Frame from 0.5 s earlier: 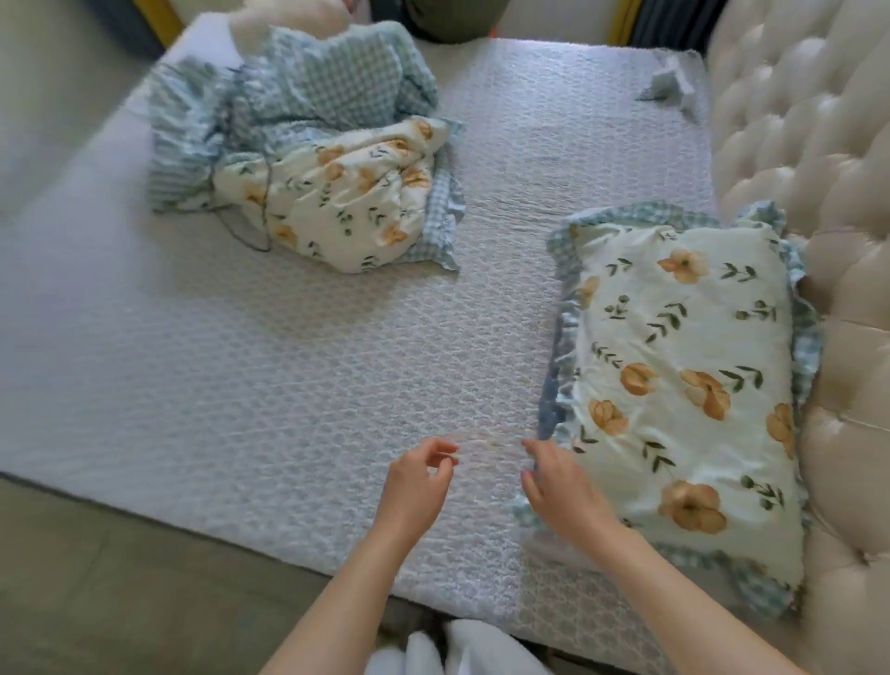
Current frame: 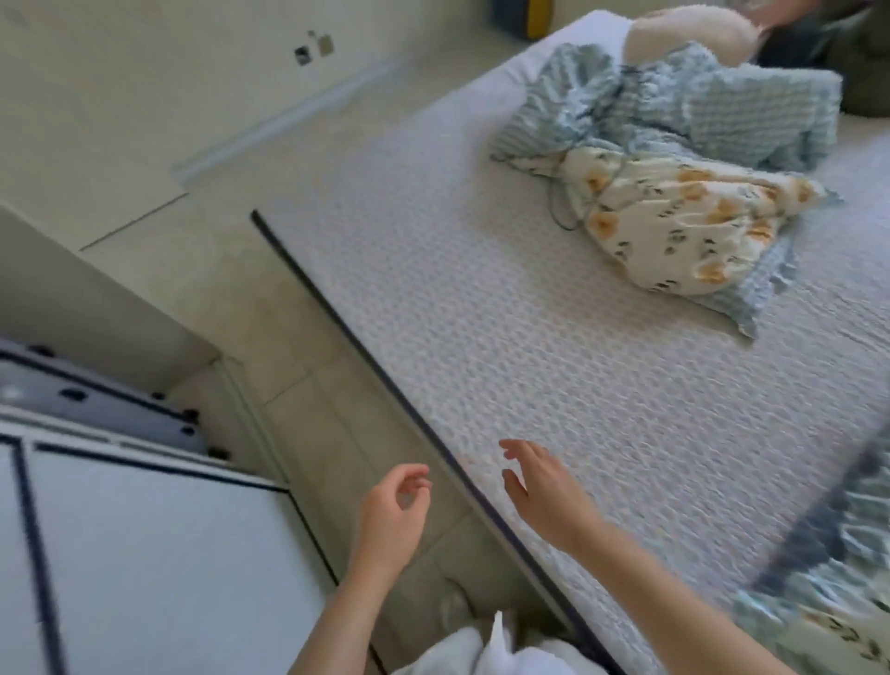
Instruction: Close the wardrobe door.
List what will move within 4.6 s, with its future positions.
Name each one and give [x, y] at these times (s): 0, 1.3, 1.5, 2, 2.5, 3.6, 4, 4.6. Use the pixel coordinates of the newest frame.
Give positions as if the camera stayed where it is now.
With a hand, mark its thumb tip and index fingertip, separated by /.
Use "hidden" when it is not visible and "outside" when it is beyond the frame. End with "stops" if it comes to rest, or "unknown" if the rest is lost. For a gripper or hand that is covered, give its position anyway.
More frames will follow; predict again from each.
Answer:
white sliding wardrobe door with black trim: [160, 571] [160, 571] [160, 571] outside outside outside outside outside
left hand: [423, 494]/[433, 476] outside outside outside outside outside outside outside
right hand: [505, 464]/[500, 437] outside outside outside outside outside outside outside

